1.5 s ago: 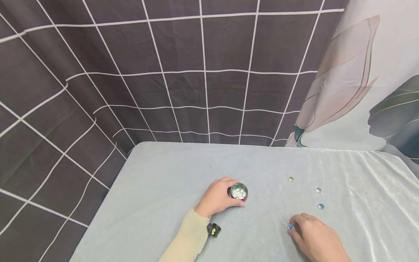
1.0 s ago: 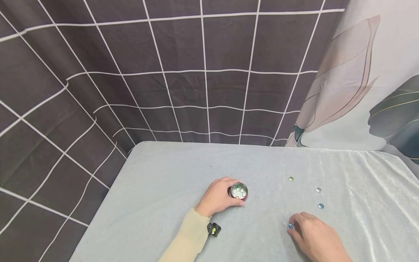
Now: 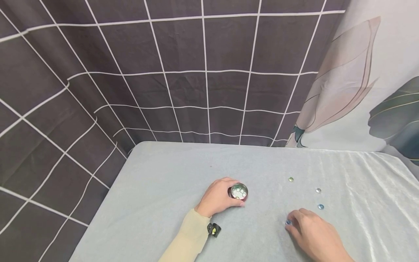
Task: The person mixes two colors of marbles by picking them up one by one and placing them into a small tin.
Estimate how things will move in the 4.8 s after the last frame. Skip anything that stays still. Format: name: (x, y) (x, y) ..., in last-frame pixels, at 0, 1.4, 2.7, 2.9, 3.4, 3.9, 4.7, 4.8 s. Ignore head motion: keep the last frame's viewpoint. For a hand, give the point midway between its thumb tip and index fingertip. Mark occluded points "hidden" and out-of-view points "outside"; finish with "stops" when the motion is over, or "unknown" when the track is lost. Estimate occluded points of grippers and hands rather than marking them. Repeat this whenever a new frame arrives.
blue glass marble: (289, 223) (281, 213) (273, 208) (272, 206) (269, 205) (264, 202) (255, 198) (253, 197)
right hand: (292, 227) (284, 218) (276, 212) (275, 211) (272, 209) (267, 207) (258, 202) (257, 201)

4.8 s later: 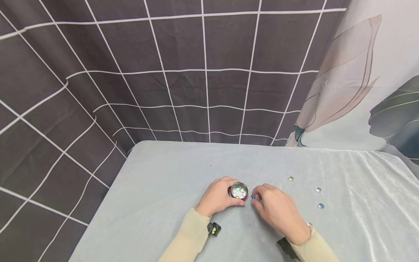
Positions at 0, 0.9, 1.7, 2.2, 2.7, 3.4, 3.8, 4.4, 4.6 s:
blue glass marble: (253, 196) (246, 195) (244, 194) (243, 196) stops
right hand: (257, 200) (249, 199) (248, 198) (248, 199) (249, 200) (253, 202) (257, 203) (260, 205) (261, 206)

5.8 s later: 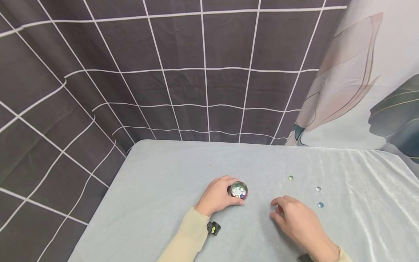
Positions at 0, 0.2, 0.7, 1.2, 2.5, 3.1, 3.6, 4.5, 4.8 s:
right hand: (275, 213) (278, 214) (285, 216) (293, 219) (313, 227) stops

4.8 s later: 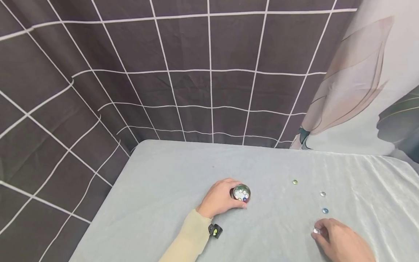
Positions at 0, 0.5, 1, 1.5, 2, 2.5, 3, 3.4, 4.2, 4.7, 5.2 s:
clear glass marble: (316, 231) (316, 231) (317, 228) (312, 224) (308, 221) (302, 215) (292, 207) (285, 204) (277, 200) (272, 199) (266, 199)
right hand: (320, 235) (320, 236) (320, 232) (316, 228) (313, 225) (304, 218) (294, 212) (287, 208) (278, 204) (274, 203) (269, 202)

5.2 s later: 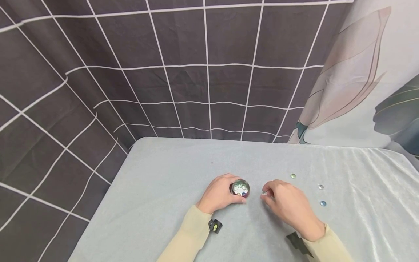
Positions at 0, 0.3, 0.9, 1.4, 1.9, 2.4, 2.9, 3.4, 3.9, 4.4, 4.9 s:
clear glass marble: (264, 194) (260, 193) (253, 192) (249, 190) (247, 189) (244, 188) stops
right hand: (267, 197) (263, 196) (256, 195) (252, 193) (249, 192) (246, 190) (246, 190) (249, 189) (250, 190) (253, 191) (261, 192)

